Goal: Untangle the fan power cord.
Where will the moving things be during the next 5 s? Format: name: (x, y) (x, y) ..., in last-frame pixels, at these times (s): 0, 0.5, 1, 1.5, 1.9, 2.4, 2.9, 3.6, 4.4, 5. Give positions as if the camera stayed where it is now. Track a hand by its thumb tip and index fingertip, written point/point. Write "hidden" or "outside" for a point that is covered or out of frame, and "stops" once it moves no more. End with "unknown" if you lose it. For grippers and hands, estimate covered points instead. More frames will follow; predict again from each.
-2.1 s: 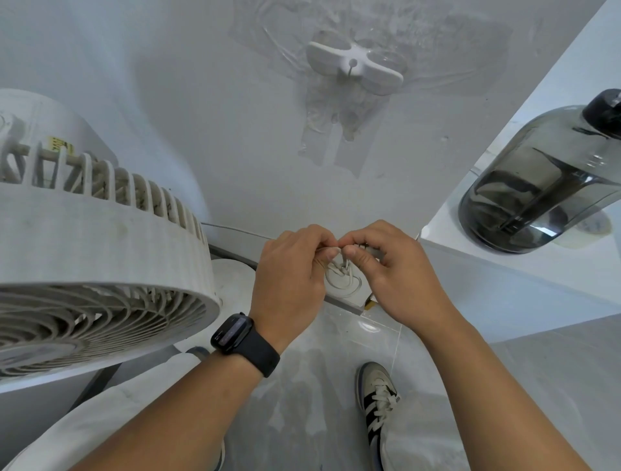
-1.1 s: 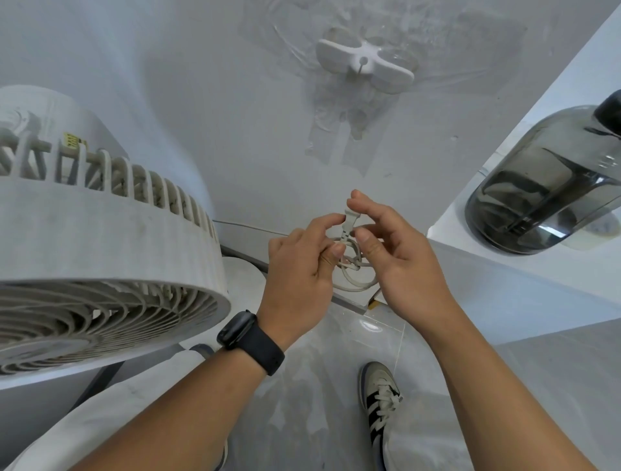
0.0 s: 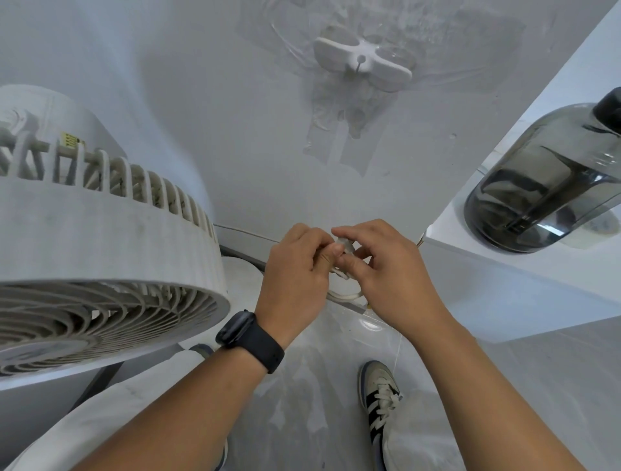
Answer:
white fan power cord with plug: (340, 264) (339, 252) (338, 249) (336, 239) (327, 237) (333, 237) (337, 236) (335, 220) (332, 230) (330, 242)
left hand: (334, 242)/(333, 253) (353, 243)/(342, 229) (355, 240)/(314, 229) (346, 239)/(335, 240) (329, 234)/(328, 240) (328, 230)/(326, 249) (325, 224)/(338, 240) (324, 263)/(334, 219) (313, 238)/(315, 221) (334, 236)/(338, 223)
right hand: (338, 251)/(332, 231) (353, 237)/(342, 226) (359, 228)/(346, 208) (360, 220)/(360, 206) (335, 241)/(348, 211) (358, 232)/(348, 217) (367, 229)/(355, 220) (383, 243)/(373, 188) (378, 225)/(364, 205) (366, 230)/(349, 215)

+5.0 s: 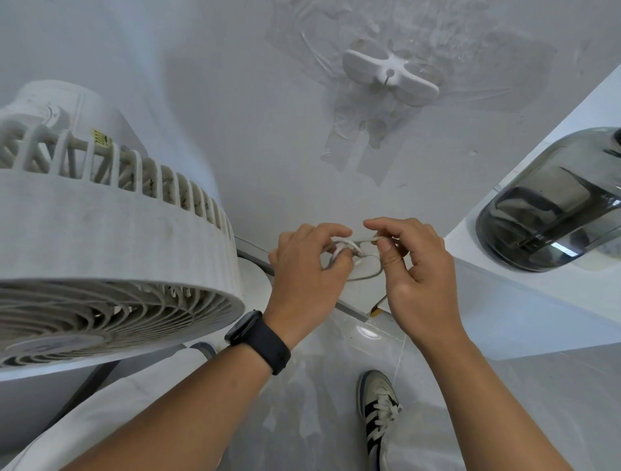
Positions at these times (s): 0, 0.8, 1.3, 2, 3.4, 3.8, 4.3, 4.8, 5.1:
white fan power cord with plug: (345, 251) (333, 248) (341, 233) (338, 237) (343, 236) (340, 231) (331, 228) (341, 224) (321, 223)
left hand: (348, 245)/(354, 232) (336, 250)/(336, 240) (332, 244)/(340, 253) (349, 252)/(331, 250) (344, 230)/(325, 208) (351, 236)/(333, 224) (327, 232)/(308, 220) (353, 236)/(318, 216) (358, 240)/(358, 234)
right hand: (383, 241)/(367, 225) (359, 254)/(346, 243) (356, 249)/(360, 245) (363, 244)/(365, 248) (351, 245)/(347, 240) (352, 236)/(347, 247) (348, 237)/(344, 248) (365, 243)/(368, 233) (363, 244)/(359, 241)

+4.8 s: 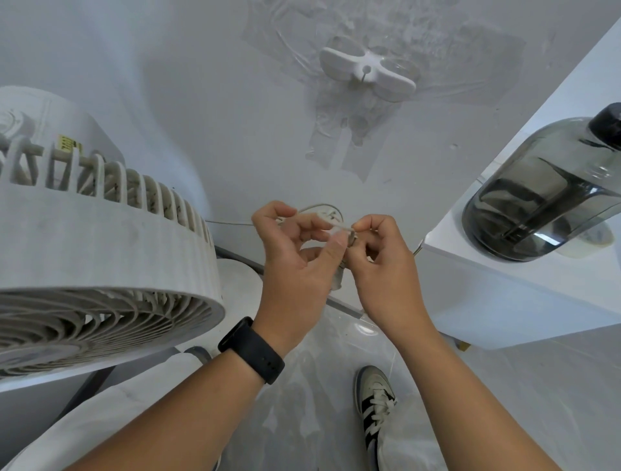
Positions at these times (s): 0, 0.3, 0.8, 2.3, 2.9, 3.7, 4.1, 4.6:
white fan power cord with plug: (325, 221) (305, 221) (317, 228) (308, 246) (307, 246) (307, 258) (316, 239) (334, 235)
left hand: (336, 233)/(300, 214) (342, 236)/(342, 230) (323, 228)/(327, 231) (264, 215)/(276, 215) (260, 216)/(271, 217) (332, 229)/(341, 252) (370, 277)/(368, 282) (323, 242)/(324, 222)
right hand: (350, 240)/(352, 230) (348, 240)/(344, 237) (349, 248)/(350, 237) (343, 263)/(322, 234) (346, 252)/(326, 245) (364, 236)/(347, 239) (359, 240)/(345, 256) (363, 240)/(353, 243)

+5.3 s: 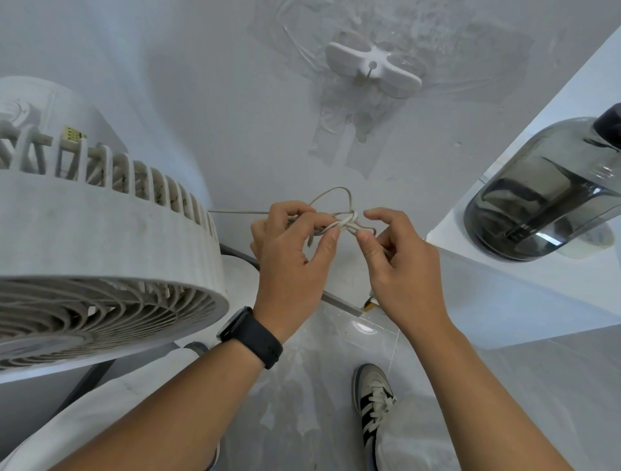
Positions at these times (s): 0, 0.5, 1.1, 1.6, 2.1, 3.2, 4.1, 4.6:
white fan power cord with plug: (338, 221) (337, 240) (336, 246) (337, 246) (343, 242) (336, 247) (328, 236) (336, 246)
left hand: (335, 226)/(340, 220) (344, 246)/(337, 245) (336, 252)/(333, 256) (343, 248)/(339, 247) (339, 238)/(338, 242) (338, 234)/(337, 226) (310, 232)/(309, 223) (336, 233)/(332, 237)
right hand: (362, 230)/(363, 217) (355, 224)/(350, 219) (360, 237)/(349, 232) (352, 244)/(347, 237) (351, 241)/(351, 240) (353, 254)/(350, 253) (351, 249)/(352, 250) (347, 250)/(350, 248)

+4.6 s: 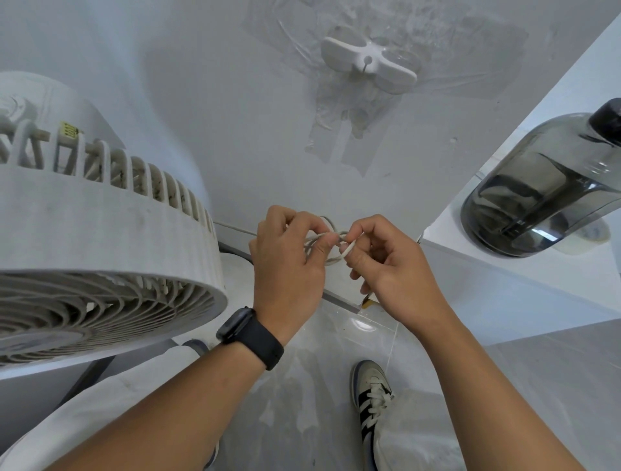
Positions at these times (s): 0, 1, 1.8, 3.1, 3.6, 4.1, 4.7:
white fan power cord with plug: (332, 242) (322, 244) (320, 244) (340, 265) (329, 249) (325, 244) (323, 239)
left hand: (332, 229)/(328, 233) (285, 215)/(294, 232) (275, 225)/(291, 239) (338, 277)/(352, 264) (322, 248)/(325, 233) (322, 227)/(317, 217) (317, 228)/(311, 202)
right hand: (343, 246)/(346, 245) (339, 246)/(344, 240) (344, 236)/(350, 243) (423, 202)/(422, 197) (417, 205)/(410, 198) (360, 227)/(361, 218) (343, 237)/(343, 244)

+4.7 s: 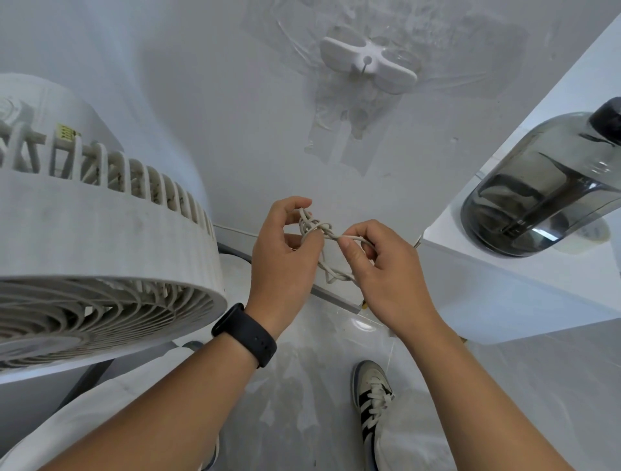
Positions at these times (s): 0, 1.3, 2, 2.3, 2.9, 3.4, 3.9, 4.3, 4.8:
white fan power cord with plug: (323, 240) (329, 228) (342, 226) (349, 220) (340, 233) (355, 229) (349, 229) (350, 230) (341, 241)
left hand: (317, 229)/(311, 202) (318, 240)/(310, 214) (341, 238)/(335, 229) (343, 234)/(346, 214) (331, 237)/(323, 241) (344, 254)/(342, 248) (338, 248)/(334, 251) (342, 248)/(341, 252) (312, 235)/(327, 240)
right hand: (344, 238)/(343, 245) (342, 238)/(356, 203) (350, 233)/(352, 210) (354, 224)/(372, 200) (346, 234)/(348, 214) (368, 236)/(374, 201) (361, 235)/(367, 190) (365, 236)/(382, 184) (363, 238)/(367, 203)

